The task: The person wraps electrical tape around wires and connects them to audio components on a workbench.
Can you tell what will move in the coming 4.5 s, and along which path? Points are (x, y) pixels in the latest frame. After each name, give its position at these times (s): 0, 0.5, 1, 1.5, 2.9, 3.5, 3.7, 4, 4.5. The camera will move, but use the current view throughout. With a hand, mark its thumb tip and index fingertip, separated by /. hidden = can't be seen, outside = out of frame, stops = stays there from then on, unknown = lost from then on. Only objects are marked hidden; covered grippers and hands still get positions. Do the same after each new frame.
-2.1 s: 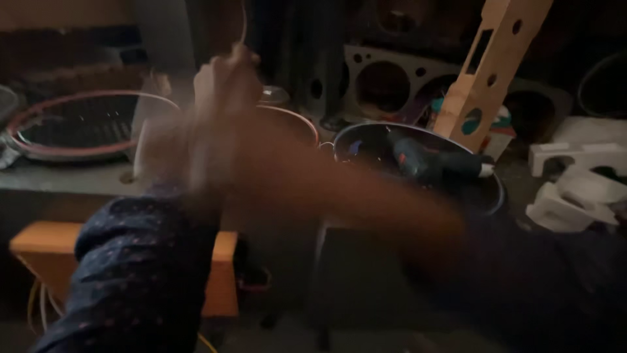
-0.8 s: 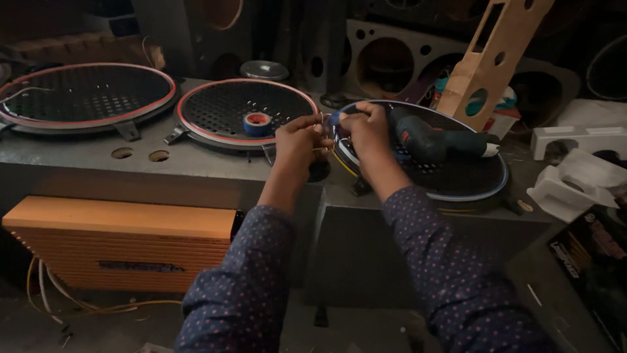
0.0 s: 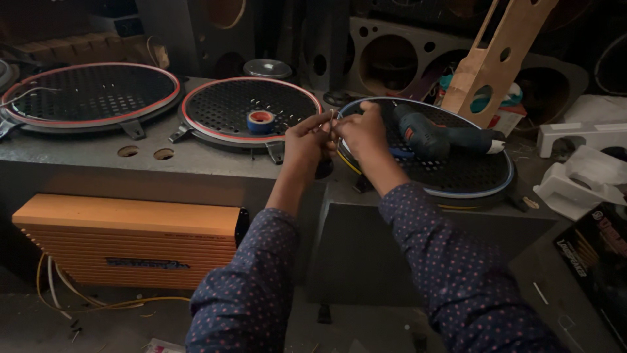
left hand: (328, 123)/(333, 112) (336, 137)/(337, 114) (329, 139)/(328, 111) (332, 135)/(337, 115) (333, 138)/(333, 109) (339, 140)/(340, 108) (337, 133)/(331, 104) (339, 137)/(333, 105) (339, 138)/(336, 112)
right hand: (336, 121)/(360, 103) (338, 127)/(357, 105) (330, 123)/(336, 122) (339, 123)/(336, 124) (344, 122)/(358, 107) (345, 125)/(367, 108) (338, 126)/(354, 110) (331, 131)/(348, 108) (342, 126)/(355, 105)

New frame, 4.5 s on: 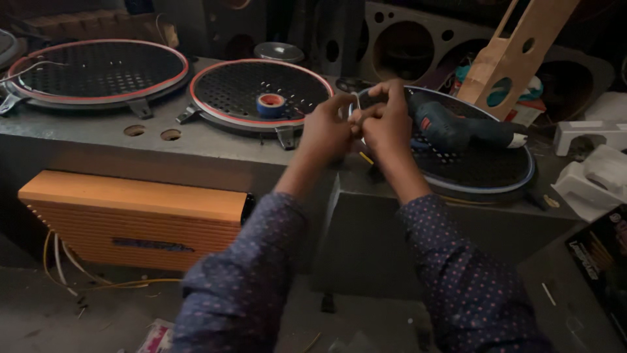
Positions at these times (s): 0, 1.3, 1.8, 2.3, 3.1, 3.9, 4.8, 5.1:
short red and white wire leads: (356, 106) (339, 121) (337, 117) (339, 106) (343, 135) (336, 139) (337, 130) (328, 120)
left hand: (353, 127)/(352, 99) (343, 85)/(331, 78) (342, 99)/(332, 92) (334, 96)/(335, 89) (343, 104)/(342, 98) (336, 120)/(329, 112) (318, 133)/(324, 115) (324, 120)/(326, 115)
right hand: (357, 114)/(373, 92) (350, 102)/(339, 86) (341, 109)/(335, 103) (340, 117)/(330, 102) (342, 133)/(333, 123) (346, 112)/(340, 103) (346, 138)/(342, 116) (344, 130)/(330, 117)

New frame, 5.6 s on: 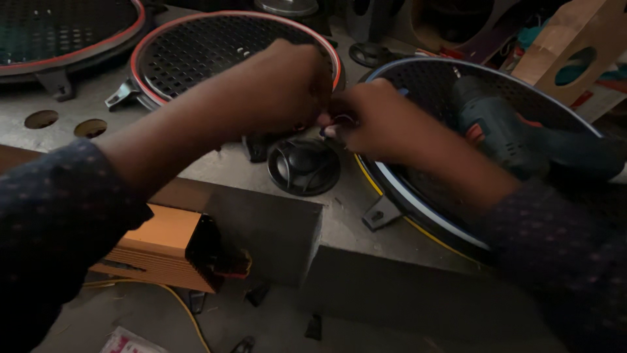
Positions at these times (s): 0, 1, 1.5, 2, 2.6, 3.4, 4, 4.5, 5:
short red and white wire leads: (331, 122) (332, 120) (323, 124) (324, 125) (326, 127) (329, 133) (325, 125) (331, 128) (322, 134)
left hand: (320, 116)/(319, 107) (328, 132)/(325, 120) (321, 120)/(324, 114) (325, 112)/(313, 107) (312, 121)/(324, 112) (320, 124)/(318, 117) (309, 127)/(314, 114) (304, 133)/(321, 120) (302, 132)/(319, 123)
right hand: (335, 129)/(325, 119) (329, 132)/(320, 116) (328, 127)/(322, 111) (324, 132)/(326, 112) (327, 125)/(323, 111) (339, 128)/(327, 111) (337, 130)/(335, 110) (339, 133)/(329, 119) (340, 130)/(329, 119)

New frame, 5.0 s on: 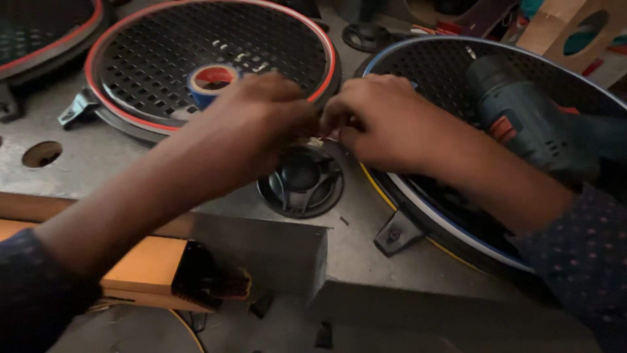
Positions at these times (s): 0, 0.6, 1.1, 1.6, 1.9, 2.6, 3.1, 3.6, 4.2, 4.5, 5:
blue electrical tape roll: (214, 84) (214, 84) (214, 84) (214, 84) (214, 84) (214, 84) hidden hidden hidden (231, 40) (333, 128)
blue-handled wire cutters: hidden (399, 146) (399, 146) (399, 146) (399, 146) (399, 146) (399, 146) (404, 148) (495, 94) outside outside
short red and white wire leads: (319, 140) (342, 140) (343, 142) (333, 139) (337, 138) (333, 132) stops
left hand: (296, 141)/(315, 130) (304, 138)/(319, 130) (310, 144)/(323, 135) (292, 140)/(314, 133) (307, 142)/(324, 132) (307, 80)/(308, 70) (266, 61)/(251, 49) (256, 101)/(260, 65) (293, 48)/(291, 34) (258, 74)/(253, 59) outside
right hand: (341, 133)/(326, 121) (386, 52)/(376, 43) (378, 54)/(371, 47) (385, 46)/(382, 40) (383, 53)/(379, 49) (477, 21)/(472, 20) (500, 103)/(495, 87) (421, 219)/(403, 151) (537, 22)/(557, 25) outside outside

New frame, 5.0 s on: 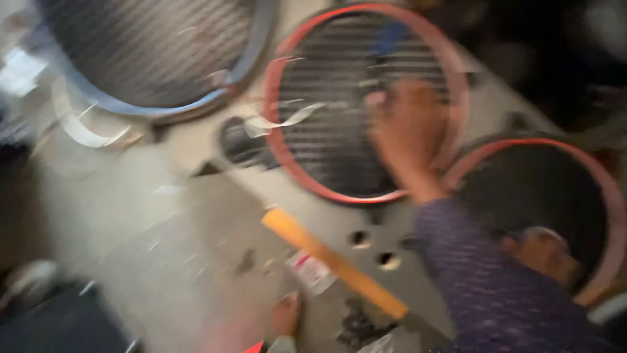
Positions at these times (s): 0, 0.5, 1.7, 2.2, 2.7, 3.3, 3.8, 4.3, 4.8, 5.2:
blue electrical tape roll: (542, 238) (165, 48) (148, 38) (155, 43) (172, 40) stops
blue-handled wire cutters: (380, 74) (377, 82) (306, 66) (249, 161) (263, 145) (255, 168) (253, 166) (235, 168) (237, 160) (239, 174)
red and black wire: (219, 80) (219, 80) (215, 85) (219, 88) (264, 140) (267, 157) (271, 135) (265, 130) (268, 127) (256, 131)
left hand: (296, 296)/(293, 294) (183, 77)/(174, 48) (211, 45)/(196, 32) (226, 49)/(211, 40) (244, 129)/(249, 126) (242, 152)/(252, 141) (249, 151)/(258, 151) (244, 149)/(248, 145) (242, 141)/(246, 137) (235, 159)/(238, 145)
right hand: (379, 97)/(401, 103) (383, 117)/(396, 118) (316, 81)/(327, 88) (255, 160)/(252, 168) (261, 139)/(268, 142) (261, 158)/(262, 166) (268, 183)/(275, 165) (255, 186)/(263, 153) (260, 179)/(261, 148) (257, 178)/(263, 151)

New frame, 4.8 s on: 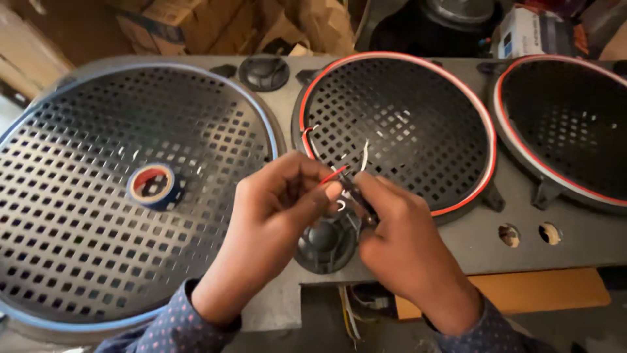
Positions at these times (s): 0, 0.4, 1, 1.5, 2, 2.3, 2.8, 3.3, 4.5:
blue-handled wire cutters: (359, 203) (357, 230) (376, 212) (357, 212) (358, 214) (359, 212) (339, 216) (332, 226) (427, 239)
red and black wire: (333, 176) (329, 191) (344, 214) (336, 181) (344, 188) (342, 188) (317, 193) hidden (287, 214)
left hand: (332, 195)/(331, 190) (344, 217)/(336, 199) (362, 207)/(326, 217) (326, 190)/(328, 182) (337, 201)/(340, 193) (339, 201)/(340, 192) (332, 192)/(319, 204) (336, 172)/(318, 199) (315, 169)/(303, 173)
right hand: (376, 229)/(352, 193) (365, 241)/(345, 208) (378, 225)/(374, 210) (366, 246)/(363, 203) (367, 242)/(355, 205) (366, 235)/(350, 210) (332, 230)/(309, 202) (326, 219)/(311, 209) (395, 257)/(417, 172)

